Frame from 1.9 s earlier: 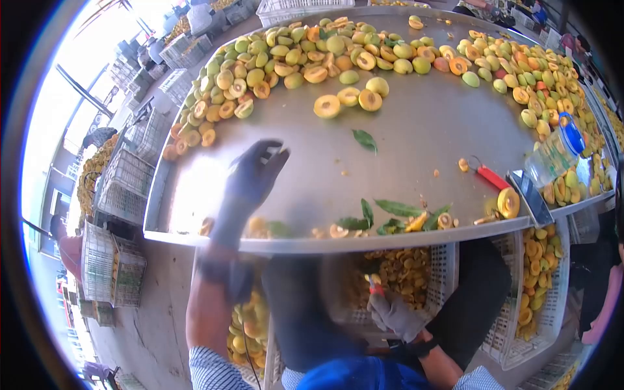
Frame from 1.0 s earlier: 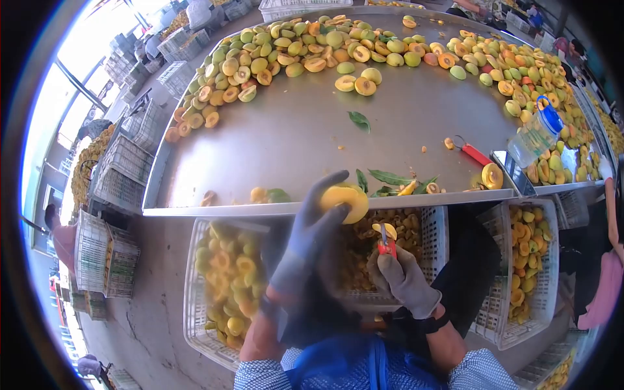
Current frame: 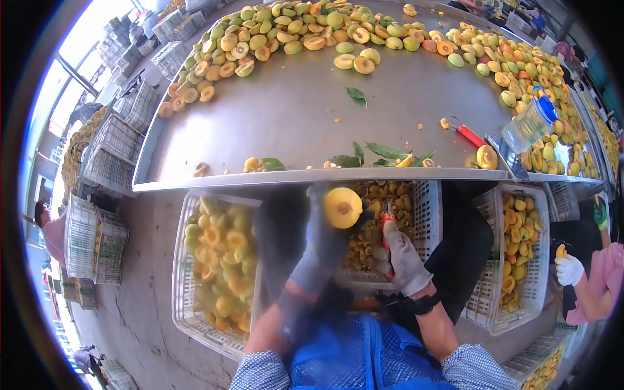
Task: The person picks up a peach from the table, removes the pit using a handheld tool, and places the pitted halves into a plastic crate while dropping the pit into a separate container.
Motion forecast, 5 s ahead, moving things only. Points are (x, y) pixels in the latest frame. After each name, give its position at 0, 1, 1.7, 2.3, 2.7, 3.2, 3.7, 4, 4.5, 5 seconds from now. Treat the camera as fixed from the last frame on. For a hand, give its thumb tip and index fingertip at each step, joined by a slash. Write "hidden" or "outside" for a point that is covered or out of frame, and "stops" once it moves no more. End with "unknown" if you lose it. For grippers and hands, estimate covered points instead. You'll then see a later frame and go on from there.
red-handled pitting tool: (388, 218) (368, 235) (369, 240) (363, 241) (358, 242) (352, 243) (353, 246) (353, 244) (358, 242) (376, 235)
yellow peach half: (342, 208) (362, 214) (354, 219) (346, 217) (353, 215) (350, 215) (359, 222) (360, 223) (352, 211) hidden
left hand: (321, 191)/(345, 184) (356, 203)/(363, 200) (371, 214)/(367, 204) (368, 213)/(364, 209) (376, 214)/(370, 217) (371, 223)/(372, 216) (373, 216)/(377, 219) (361, 210)/(376, 218) (343, 197)/(366, 209) (242, 218)/(254, 225)
right hand: (388, 224)/(376, 240) (361, 241)/(360, 242) (355, 247)/(353, 254) (355, 252)/(353, 259) (348, 258)/(347, 261) (352, 246)/(349, 268) (359, 243)/(352, 269) (356, 244)/(353, 269) (351, 248)/(353, 265) (377, 236)/(372, 255)

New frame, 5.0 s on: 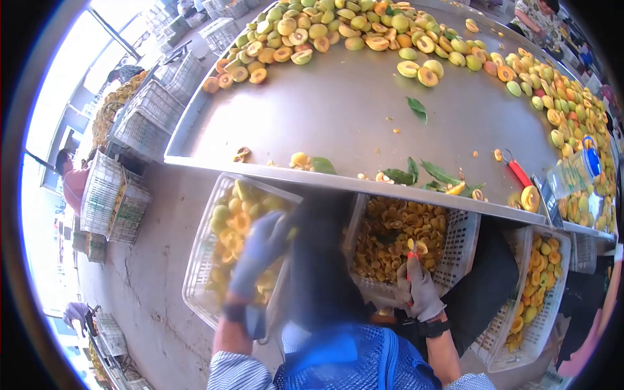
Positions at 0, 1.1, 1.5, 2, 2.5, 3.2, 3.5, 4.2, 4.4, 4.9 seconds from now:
red-handled pitting tool: (412, 256) (420, 252) (402, 261) (399, 255) (398, 258) (391, 268) (391, 263) (412, 282) (419, 259) (402, 256)
yellow peach half: (427, 76) (435, 111) (381, 242) (393, 236) (401, 239) (398, 244) (395, 246) (398, 247) (305, 238) hidden
left hand: (283, 217)/(293, 225) (439, 120)/(431, 101) (385, 230)/(387, 221) (380, 223)/(396, 225) (390, 223)/(398, 229) (408, 242)/(399, 251) (398, 230)/(402, 240) (384, 217)/(412, 241) (315, 233)/(323, 229) (273, 209)/(264, 200)
right hand: (413, 258)/(404, 275) (417, 257)/(408, 272) (399, 271)/(389, 279) (392, 261)/(394, 259) (390, 261)/(389, 266) (386, 271)/(380, 286) (386, 265)/(380, 286) (425, 278)/(406, 299) (419, 257)/(407, 272) (404, 257)/(397, 274)

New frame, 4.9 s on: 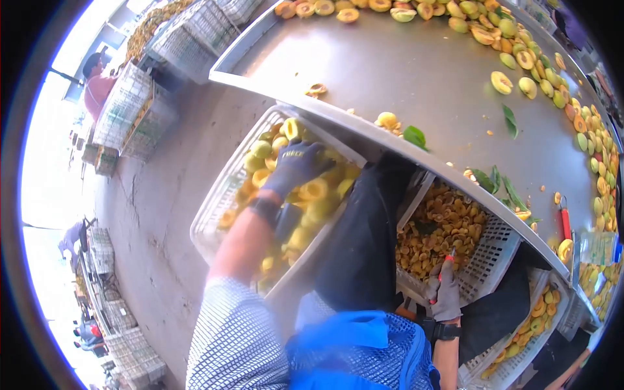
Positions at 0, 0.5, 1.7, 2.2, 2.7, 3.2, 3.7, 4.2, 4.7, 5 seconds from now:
red-handled pitting tool: (449, 258) (435, 253) (436, 255) (427, 251) stops
left hand: (331, 164)/(321, 150) (264, 220)/(264, 217) (282, 144)/(272, 133) (245, 211)/(241, 206) (306, 137)/(298, 125) (262, 212)/(253, 202) (224, 235)/(216, 229) (247, 251)/(235, 237) (302, 213)/(294, 194) (311, 235)/(306, 213)
right hand: (451, 260)/(438, 273) (434, 254)/(425, 269) (435, 256)/(427, 260) (421, 253)/(417, 264) (427, 251)/(419, 262) (418, 265)/(420, 259) (419, 261)/(421, 254) (420, 249)/(414, 258) (422, 252)/(419, 262) (422, 252)/(418, 261)

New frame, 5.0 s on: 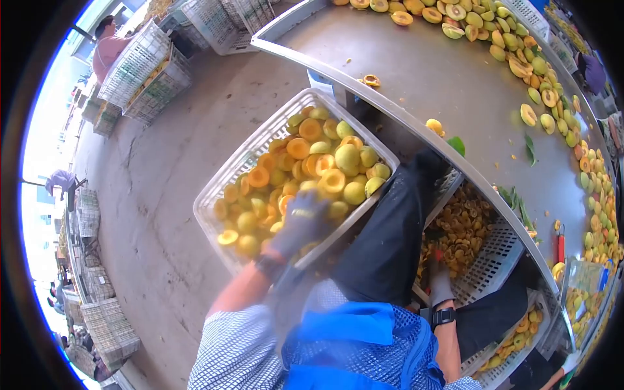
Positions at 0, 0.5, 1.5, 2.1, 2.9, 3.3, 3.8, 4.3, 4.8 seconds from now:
red-handled pitting tool: (437, 254) (437, 255) (437, 255) (436, 255) (435, 255) (438, 255) (434, 259) (437, 262) (459, 268)
yellow peach half: (527, 114) (527, 114) (527, 114) (527, 114) (527, 114) (527, 114) (527, 114) (527, 114) (539, 136)
white plastic crate of peach halves: (295, 183) (295, 183) (295, 183) (295, 183) (296, 188) (302, 196) (301, 198) (304, 192) (304, 192)
left hand: (333, 224)/(331, 201) (336, 181)/(325, 166) (231, 213)/(227, 204) (259, 256)/(248, 246) (218, 236)/(226, 241) (228, 248)/(231, 251) (213, 242)/(212, 247) (509, 94)/(503, 81) (544, 142)/(539, 124)
right hand: (433, 255)/(427, 264) (433, 258)/(427, 268) (433, 254)/(427, 264) (434, 256)/(424, 267) (429, 255)/(424, 264) (423, 264)/(428, 261) (428, 261)/(428, 267) (430, 264)/(428, 264) (453, 270)/(446, 273)

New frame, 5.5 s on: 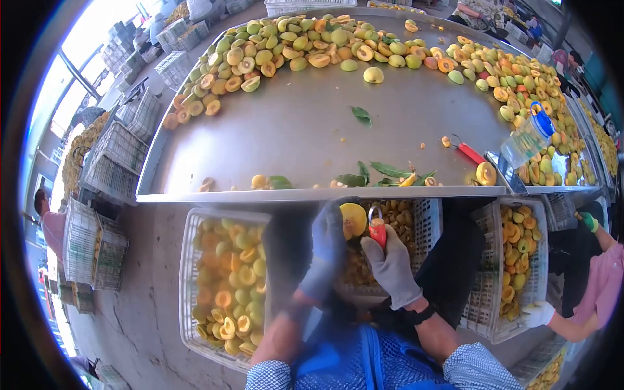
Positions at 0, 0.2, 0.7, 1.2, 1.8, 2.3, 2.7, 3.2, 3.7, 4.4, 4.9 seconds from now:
red-handled pitting tool: (377, 231) (367, 240) (366, 247) (361, 251) (359, 258) (373, 267) (375, 254) (381, 252) (385, 250) (395, 240) (381, 243)
yellow peach half: (351, 219) (355, 220) (363, 228) (358, 232) (363, 242) (339, 242) hidden hidden hidden hidden hidden
yellow-green peach half: (373, 75) (373, 75) (373, 75) (373, 75) (373, 75) (373, 75) (373, 75) (375, 75) (357, 110) (365, 205) (367, 224)
left hand: (333, 204)/(349, 204) (335, 204)/(353, 204) (357, 206)/(361, 217) (349, 216)/(360, 219) (367, 226)/(370, 233) (316, 221)/(335, 230) (255, 212)/(248, 199) (382, 82)/(377, 62) (346, 84)/(366, 91) (335, 178)/(373, 183) (354, 210)/(368, 209)
right hand: (366, 238)/(373, 233) (363, 248)/(372, 241) (362, 256)/(362, 250) (356, 257)/(349, 263) (359, 262)/(355, 285) (382, 262)/(375, 288) (375, 259)/(372, 278) (370, 259)/(363, 269) (379, 259)/(376, 266) (384, 250)/(381, 247) (374, 252)/(374, 250)

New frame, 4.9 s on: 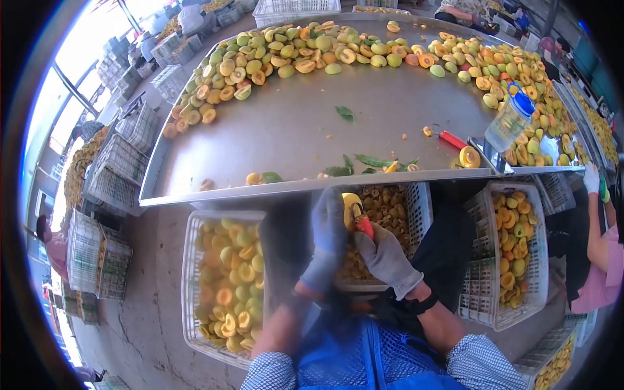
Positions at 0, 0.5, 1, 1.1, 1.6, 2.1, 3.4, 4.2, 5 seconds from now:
yellow-green peach half: (350, 209) (358, 211) (352, 207) (353, 205) (357, 208) (347, 203) (361, 192) (360, 196) (354, 205)
left hand: (334, 193)/(349, 193) (361, 198)/(362, 198) (343, 195)/(347, 190) (341, 191)/(349, 192) (355, 195)/(362, 197) (360, 200)/(362, 197) (355, 182)/(362, 185) (355, 179)/(365, 189) (349, 186)/(357, 193)
right hand: (357, 233)/(359, 233) (348, 241)/(348, 247) (353, 229)/(348, 229) (353, 229)/(348, 229) (346, 235)/(339, 241) (347, 231)/(340, 249) (346, 227)/(338, 236) (349, 224)/(338, 232) (347, 231)/(342, 239)

